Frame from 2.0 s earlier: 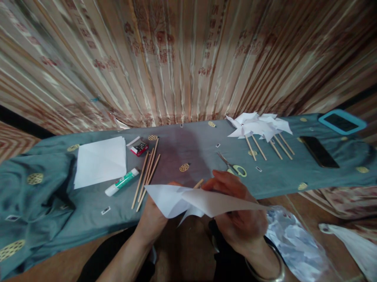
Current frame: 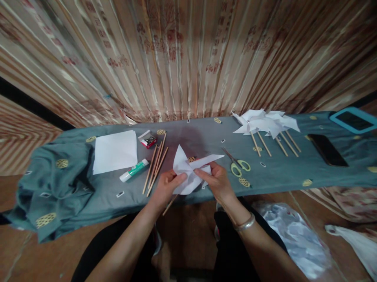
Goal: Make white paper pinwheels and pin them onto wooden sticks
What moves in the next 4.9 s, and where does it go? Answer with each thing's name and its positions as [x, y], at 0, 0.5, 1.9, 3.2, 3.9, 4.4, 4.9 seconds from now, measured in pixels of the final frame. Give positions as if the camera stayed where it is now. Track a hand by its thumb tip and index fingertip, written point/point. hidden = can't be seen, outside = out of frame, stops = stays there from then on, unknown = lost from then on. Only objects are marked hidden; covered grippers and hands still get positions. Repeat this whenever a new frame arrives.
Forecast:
white paper pinwheel: [191, 170] [189, 172] [192, 172] [186, 192] stops
wooden stick: [170, 204] [168, 208] hidden hidden [182, 244] [184, 240] [187, 238]
left hand: [189, 173]/[191, 174] [192, 174]/[191, 170] [191, 176]/[193, 178] [184, 222]/[189, 214] [189, 220]/[191, 222] [191, 219]/[193, 219] [191, 218]/[194, 221]
right hand: [194, 170]/[195, 164] [191, 174]/[191, 169] [194, 171]/[195, 171] [187, 191]/[189, 184] [189, 190]/[201, 184] [190, 189]/[199, 184] [190, 189]/[198, 184]

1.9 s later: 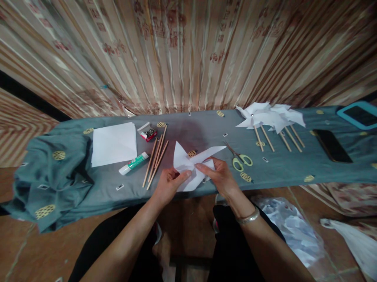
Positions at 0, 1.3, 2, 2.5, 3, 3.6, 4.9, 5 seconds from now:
white paper pinwheel: [193, 166] [186, 186] [187, 186] [189, 186] [189, 184] [188, 185] [176, 135] [174, 121]
wooden stick: hidden hidden [182, 236] [184, 233] [187, 230] [187, 229] [175, 181] [176, 167]
left hand: [192, 170]/[194, 172] [185, 216]/[189, 208] [189, 213]/[191, 215] [191, 212]/[193, 212] [191, 212]/[194, 214] [191, 211]/[193, 212] [183, 168]/[181, 165] [182, 154]/[179, 151]
right hand: [195, 165]/[196, 165] [187, 185]/[190, 178] [189, 184]/[202, 178] [190, 183]/[200, 179] [190, 183]/[199, 178] [189, 183]/[197, 180] [214, 137]/[209, 137] [205, 146]/[201, 146]

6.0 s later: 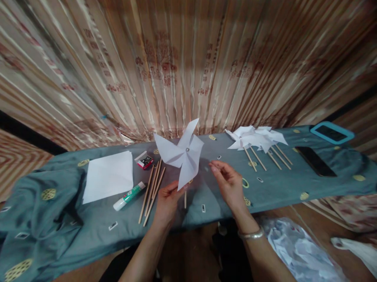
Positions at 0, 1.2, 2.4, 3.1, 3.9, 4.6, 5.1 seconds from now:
white paper pinwheel: [186, 151] [195, 157] [194, 161] [188, 159] [191, 160] [194, 161] [191, 159]
right hand: [210, 169]/[209, 165] [216, 161]/[217, 153] [214, 160]/[215, 151] [195, 185]/[193, 175] [209, 173]/[210, 164] [211, 174]/[216, 162] [194, 194]/[189, 183]

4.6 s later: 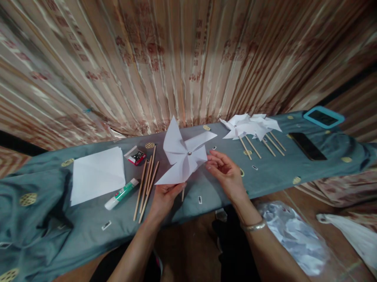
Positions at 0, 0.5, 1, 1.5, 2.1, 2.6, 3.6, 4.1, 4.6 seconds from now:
wooden stick: [184, 186] [182, 183] [183, 185] [181, 182] [188, 186] [181, 183] [181, 178] [186, 192] [182, 185]
left hand: [186, 184]/[187, 179] [184, 183]/[185, 180] [185, 184]/[186, 180] [183, 182]/[184, 178] [190, 187]/[190, 183] [183, 181]/[184, 178] [183, 182]/[185, 178] [191, 188]/[191, 186] [184, 183]/[186, 179]
right hand: [206, 165]/[210, 153] [188, 188]/[183, 176] [208, 166]/[210, 158] [187, 187]/[186, 170] [207, 162]/[207, 154] [193, 181]/[191, 171] [188, 188]/[186, 176] [216, 161]/[221, 149] [191, 185]/[189, 173]

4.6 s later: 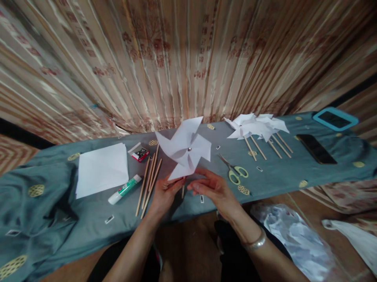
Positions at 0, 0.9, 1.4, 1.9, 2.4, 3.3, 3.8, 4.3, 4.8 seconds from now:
white paper pinwheel: [188, 149] [192, 153] [196, 154] [198, 155] [190, 145] [237, 99] [238, 126] [236, 126] [232, 131]
wooden stick: [184, 183] [186, 187] [189, 183] [189, 184] [190, 179] [235, 132] [245, 143] [245, 147] [240, 154]
left hand: [186, 181]/[188, 177] [188, 182]/[190, 179] [191, 186]/[193, 181] [191, 186]/[193, 182] [193, 181]/[193, 174] [196, 177]/[191, 166] [191, 181]/[190, 172] stops
right hand: [193, 184]/[192, 171] [201, 179]/[198, 168] [212, 168]/[215, 156] [213, 165]/[214, 155] [194, 189]/[192, 186] [232, 144]/[232, 146] [246, 153]/[247, 155] [245, 154]/[248, 155] [221, 155]/[222, 154]

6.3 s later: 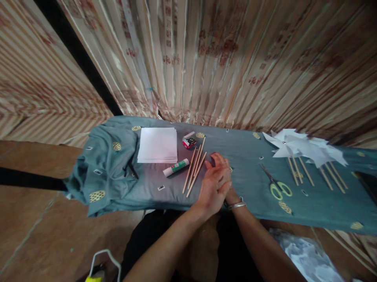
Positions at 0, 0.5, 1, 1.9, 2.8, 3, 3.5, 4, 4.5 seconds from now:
white square paper sheet: [158, 145] [158, 145] [158, 145] [157, 145] [158, 145] [158, 146] [156, 141] [252, 138] [238, 180]
left hand: [229, 183]/[232, 172] [222, 184]/[216, 159] [219, 185]/[212, 159] [222, 185]/[213, 159] [222, 183]/[217, 158] [222, 183]/[216, 158] [221, 183]/[215, 158] [229, 179]/[220, 153] [219, 185]/[226, 181]
right hand: [207, 163]/[210, 155] [178, 153]/[177, 142] unknown

